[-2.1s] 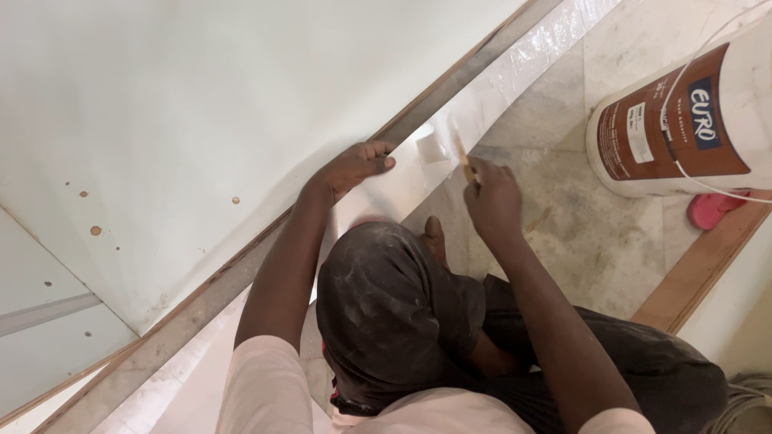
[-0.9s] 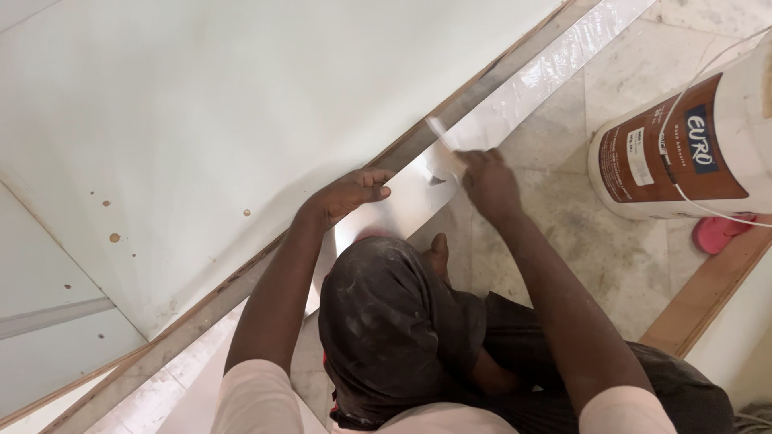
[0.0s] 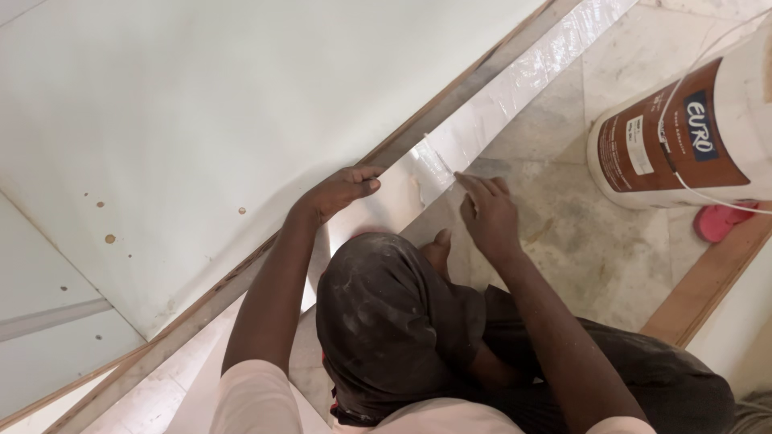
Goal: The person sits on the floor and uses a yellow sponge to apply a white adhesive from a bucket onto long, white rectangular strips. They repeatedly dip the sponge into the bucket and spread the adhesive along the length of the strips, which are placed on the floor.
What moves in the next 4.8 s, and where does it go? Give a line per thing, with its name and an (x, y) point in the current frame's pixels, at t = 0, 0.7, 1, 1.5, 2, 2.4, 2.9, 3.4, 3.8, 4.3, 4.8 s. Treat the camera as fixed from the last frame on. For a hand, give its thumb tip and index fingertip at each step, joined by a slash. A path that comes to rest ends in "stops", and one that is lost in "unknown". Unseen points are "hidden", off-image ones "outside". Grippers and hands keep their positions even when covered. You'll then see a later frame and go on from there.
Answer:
gold and white flat spreader: (461, 183) (473, 183) (450, 213) (436, 188) (477, 184) (461, 191) (446, 183) (556, 195) (577, 240) (715, 261) outside
long glossy laminate strip: (384, 205) (387, 199) (386, 196) (385, 205) (388, 197) (387, 201) (386, 202) (395, 183) (399, 164) (388, 159) (455, 102)
white EURO adhesive bucket: (688, 130) (688, 130) (688, 130) (688, 130) (688, 130) (688, 130) (688, 130) (688, 130) (688, 130) (688, 130) outside
left hand: (380, 183)/(385, 173) (383, 176)/(385, 168) (383, 172)/(383, 165) (387, 188)/(387, 172) (385, 181)/(391, 178) (384, 180)/(393, 175) (384, 183)/(390, 179) (390, 188)/(379, 169) (394, 206)/(375, 149) (352, 197)/(344, 165) (693, 66)/(662, 62)
right hand: (465, 201)/(456, 178) (480, 203)/(472, 180) (459, 228)/(449, 208) (433, 204)/(419, 180) (487, 201)/(477, 179) (467, 203)/(457, 181) (442, 211)/(423, 181) (567, 204)/(571, 179) (593, 246)/(592, 223) (729, 264)/(734, 248) outside

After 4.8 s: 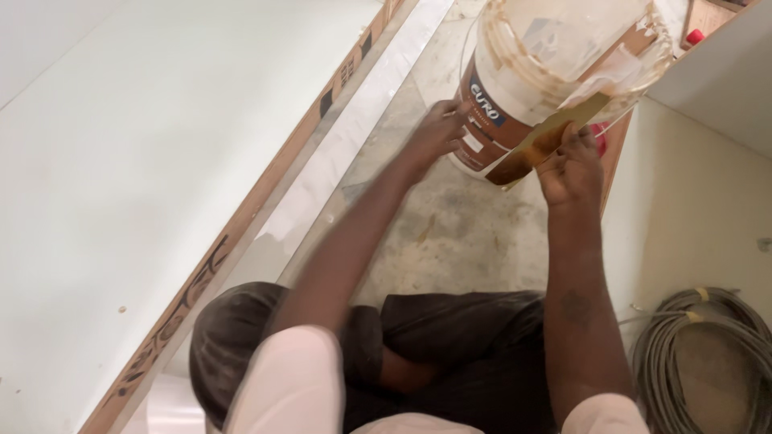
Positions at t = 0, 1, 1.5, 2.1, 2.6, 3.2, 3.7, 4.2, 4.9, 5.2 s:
gold and white flat spreader: (557, 130) hidden hidden (509, 145) (374, 210) (349, 139) (335, 145) (327, 143) (321, 178) (327, 174)
white EURO adhesive bucket: (543, 78) (464, 186) (475, 142) (469, 129) (458, 146) stops
white peel-off backing film: (175, 407) (175, 407) (175, 407) (175, 407) (284, 235) (288, 230) (210, 296) outside outside outside
left hand: (466, 106)/(459, 107) (228, 422)/(197, 418) outside/(240, 427) (252, 385)/(236, 371) (308, 250)/(286, 245) (300, 244)/(291, 251) (222, 327)/(213, 333) outside outside outside
right hand: (576, 125)/(569, 118) (401, 173)/(395, 180) (442, 166)/(433, 170) (533, 151)/(530, 157) (370, 199)/(376, 196) (337, 166)/(342, 167) (326, 172)/(331, 172) (324, 168)/(331, 168) (321, 169)/(330, 169) (317, 171)/(326, 170)

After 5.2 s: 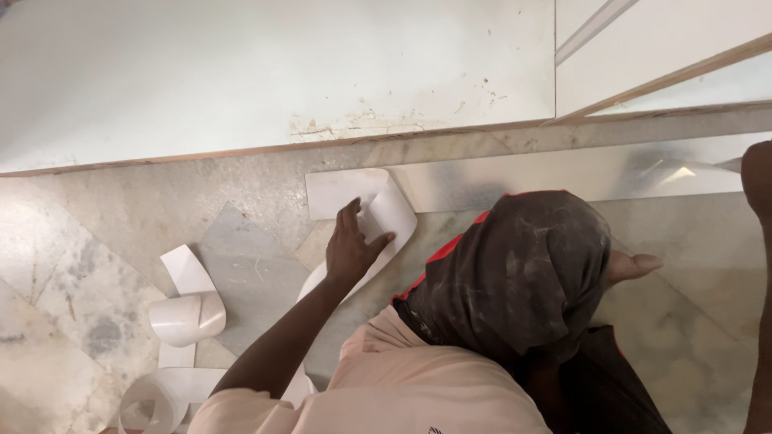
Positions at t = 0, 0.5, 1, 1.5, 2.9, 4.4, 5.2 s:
gold and white flat spreader: (738, 165) (741, 180) outside outside outside outside outside
white peel-off backing film: (380, 217) (176, 295) (218, 278) hidden hidden hidden hidden
left hand: (391, 237)/(358, 205) (333, 247)/(321, 233) (427, 251)/(415, 226) (606, 271)/(611, 187) outside outside outside
right hand: (738, 150)/(746, 161) (736, 163)/(744, 172) outside outside outside outside outside

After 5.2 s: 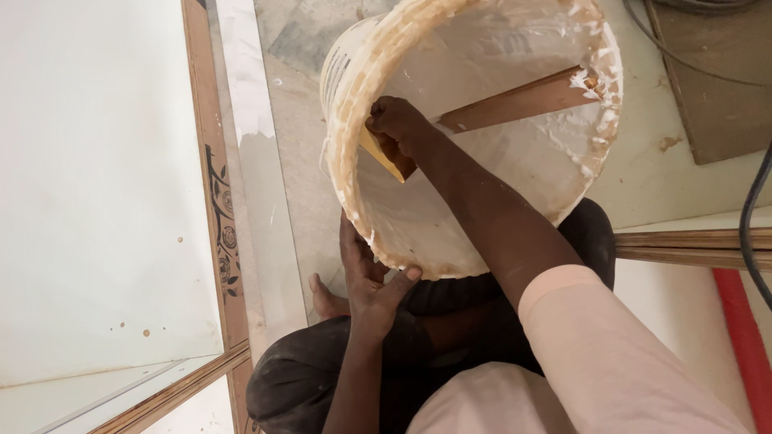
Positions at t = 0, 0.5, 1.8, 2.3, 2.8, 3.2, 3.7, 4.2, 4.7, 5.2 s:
gold and white flat spreader: (386, 149) (400, 136) outside outside outside outside outside outside (225, 169) (250, 174)
long glossy laminate strip: (268, 211) (268, 211) (268, 211) (258, 174) (263, 192) (270, 199) (271, 199) (273, 201) (271, 208) (269, 223)
white EURO adhesive bucket: (464, 130) (470, 138) (389, 23) (391, 12) stops
left hand: (420, 270)/(351, 206) (430, 281)/(360, 217) (292, 59)/(271, 54) (285, 215)/(231, 206) (287, 239)/(233, 228) (276, 228)/(241, 225) (251, 222)/(252, 221) (250, 219)/(255, 217) (245, 220)/(250, 214) (237, 221)/(245, 219)
right hand: (369, 121)/(364, 114) (389, 98)/(383, 92) outside outside outside outside outside outside (246, 169)/(233, 154) (275, 183)/(256, 174)

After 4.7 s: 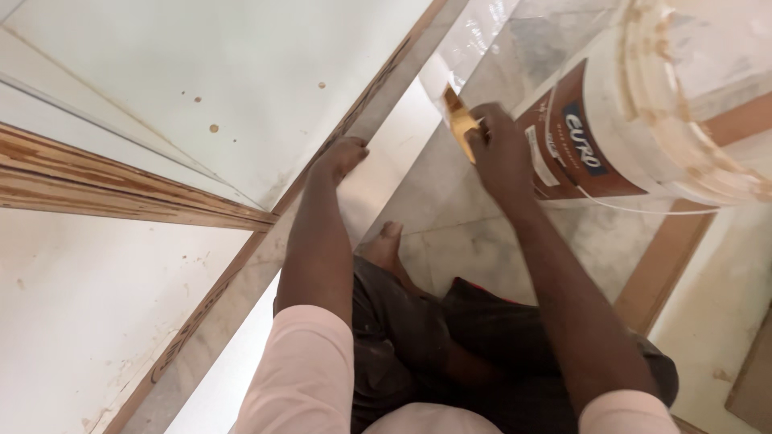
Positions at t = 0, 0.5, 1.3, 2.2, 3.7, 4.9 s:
gold and white flat spreader: (458, 118) (425, 130) (435, 179) (457, 172) (475, 65) (494, 80)
long glossy laminate strip: (386, 163) (378, 171) (371, 180) (375, 167) (396, 149) (399, 142)
left hand: (365, 153)/(368, 151) (366, 150)/(371, 153) (367, 147)/(372, 152) (367, 134)/(380, 136) (386, 128)/(392, 124) (383, 123)/(393, 120)
right hand: (472, 134)/(479, 115) (435, 154)/(429, 135) (442, 185)/(428, 178) (468, 179)/(463, 170) (483, 75)/(479, 61) (496, 92)/(493, 78)

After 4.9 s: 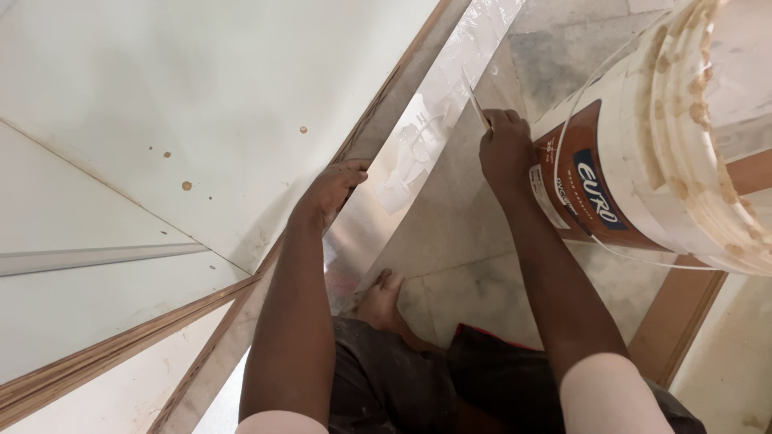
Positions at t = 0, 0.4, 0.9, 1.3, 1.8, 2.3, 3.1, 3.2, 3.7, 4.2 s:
gold and white flat spreader: (485, 121) (456, 117) (446, 138) (445, 142) (448, 189) (458, 148) (422, 141) (412, 150) (478, 140) (462, 138)
long glossy laminate strip: (380, 205) (375, 201) (369, 210) (370, 210) (370, 207) (371, 211) (372, 227) (372, 228) (370, 211) (370, 208)
right hand: (487, 134)/(484, 119) (465, 134)/(458, 115) (458, 156)/(447, 138) (452, 157)/(451, 143) (457, 197)/(449, 180) (469, 161)/(462, 143) (430, 158)/(419, 141) (421, 165)/(407, 149) (476, 151)/(489, 135) (463, 146)/(476, 128)

